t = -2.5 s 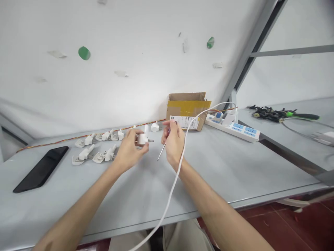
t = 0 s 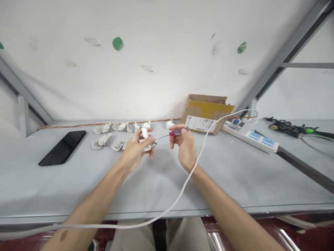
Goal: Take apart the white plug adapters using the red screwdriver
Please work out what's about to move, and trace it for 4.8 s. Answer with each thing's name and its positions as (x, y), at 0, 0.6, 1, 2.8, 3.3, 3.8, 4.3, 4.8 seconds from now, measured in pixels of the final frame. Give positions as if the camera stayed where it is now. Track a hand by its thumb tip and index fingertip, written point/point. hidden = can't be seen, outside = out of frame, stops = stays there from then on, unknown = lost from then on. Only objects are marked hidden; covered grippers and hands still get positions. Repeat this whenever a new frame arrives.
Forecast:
red screwdriver: (172, 134) (172, 134) (171, 133) (166, 136) (167, 137) (166, 137) stops
white plug adapter: (147, 139) (146, 140) (145, 139) (140, 135) (142, 137) (142, 136) (140, 136) (139, 135)
left hand: (155, 137)/(152, 130) (158, 138)/(154, 131) (157, 138)/(153, 130) (150, 132)/(145, 129) (154, 136)/(148, 131) (154, 135)/(148, 131) (152, 134)/(146, 130) (150, 132)/(145, 130)
right hand: (183, 127)/(171, 130) (184, 127)/(171, 130) (183, 125)/(172, 129) (172, 133)/(168, 129) (173, 130)/(169, 129) unknown

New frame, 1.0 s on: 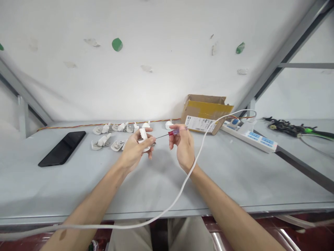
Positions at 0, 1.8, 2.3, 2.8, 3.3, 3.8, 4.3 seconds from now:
red screwdriver: (171, 133) (165, 136) (167, 137) (166, 137) (165, 137) stops
white plug adapter: (145, 139) (139, 136) (141, 137) (141, 137) (139, 136) stops
left hand: (156, 138)/(152, 130) (150, 132)/(145, 129) (153, 136)/(148, 131) (153, 136)/(148, 131) (151, 134)/(146, 131) (149, 133)/(145, 130) (149, 132)/(143, 129)
right hand: (182, 125)/(171, 129) (172, 133)/(167, 129) (172, 130)/(168, 129) unknown

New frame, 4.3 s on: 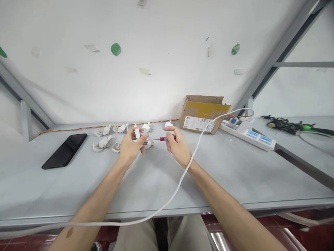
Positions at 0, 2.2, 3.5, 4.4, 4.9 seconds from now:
white plug adapter: (137, 136) (139, 141) (138, 139) (156, 141) (157, 142)
left hand: (148, 133)/(143, 131) (141, 126)/(144, 131) (136, 124)/(144, 131) (156, 141)/(155, 132) (156, 141)/(156, 135)
right hand: (167, 132)/(164, 131) (168, 132)/(163, 133) (172, 128)/(170, 130) (152, 152)/(156, 127) (153, 151)/(156, 130)

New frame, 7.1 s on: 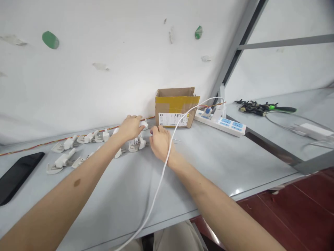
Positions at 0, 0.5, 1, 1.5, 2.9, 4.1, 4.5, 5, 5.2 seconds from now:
red screwdriver: (151, 132) (151, 123) (132, 137) (130, 139) (132, 143) (133, 145) (135, 148) (136, 143) (137, 143)
white plug adapter: (144, 125) (136, 115) (105, 142) (104, 145) (101, 145) (103, 146) (105, 146) (102, 146) (101, 148)
left hand: (145, 126)/(143, 119) (139, 122)/(134, 115) (105, 145)/(106, 138) (107, 147)/(109, 139) (108, 145)/(109, 141) (112, 146)/(112, 142) (113, 147)/(113, 143) (108, 144)/(110, 141) (102, 140)/(108, 140)
right hand: (154, 136)/(152, 133) (149, 124)/(148, 120) (134, 137)/(134, 133) (134, 137)/(134, 134) (136, 138)/(138, 141) (131, 144)/(136, 147) (133, 142)/(137, 148) (134, 145)/(137, 143) (134, 145)/(137, 142)

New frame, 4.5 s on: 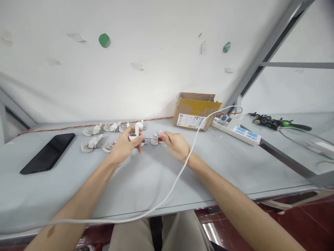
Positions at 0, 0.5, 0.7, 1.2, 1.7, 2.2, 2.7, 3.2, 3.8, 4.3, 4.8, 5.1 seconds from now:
white plug adapter: (136, 134) (134, 133) (132, 134) (137, 134) (138, 134) (134, 134) (151, 144) (152, 143) (153, 142) (152, 141) (138, 134) (137, 134)
left hand: (145, 135)/(142, 132) (141, 131)/(140, 130) (137, 128)/(139, 129) (143, 133)/(143, 131) (144, 135)/(142, 132) (137, 130)/(140, 129) (155, 142)/(157, 138) (153, 140)/(159, 135) (153, 139)/(157, 133) (152, 137)/(154, 133) (138, 129)/(141, 127) (138, 129)/(140, 129)
right hand: (159, 134)/(160, 141) (159, 137)/(163, 135) (159, 137)/(163, 135) (158, 140)/(159, 137) (157, 140)/(156, 137) (159, 137)/(159, 135) (149, 157)/(151, 129) (150, 154)/(152, 130) (150, 154)/(151, 129) (153, 146)/(154, 129) (159, 139)/(157, 139) (158, 139)/(157, 140)

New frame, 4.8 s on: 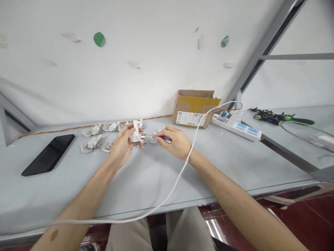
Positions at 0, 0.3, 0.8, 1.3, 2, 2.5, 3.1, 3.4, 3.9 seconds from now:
white plug adapter: (136, 133) (135, 134) (136, 135) (136, 134) (133, 133) (134, 134) (132, 133) (132, 132) (147, 141)
left hand: (135, 128)/(139, 126) (136, 129)/(138, 128) (139, 130)/(139, 130) (144, 134)/(139, 130) (142, 133)/(138, 129) (143, 134)/(140, 129) (142, 132)/(139, 129) (141, 132)/(138, 128) (155, 141)/(156, 137)
right hand: (157, 138)/(156, 138) (157, 138)/(155, 138) (156, 139)/(154, 139) (157, 136)/(157, 138) (157, 136)/(161, 132) (156, 138)/(159, 136) (156, 139)/(160, 136) (161, 134)/(162, 131) (148, 154)/(148, 129)

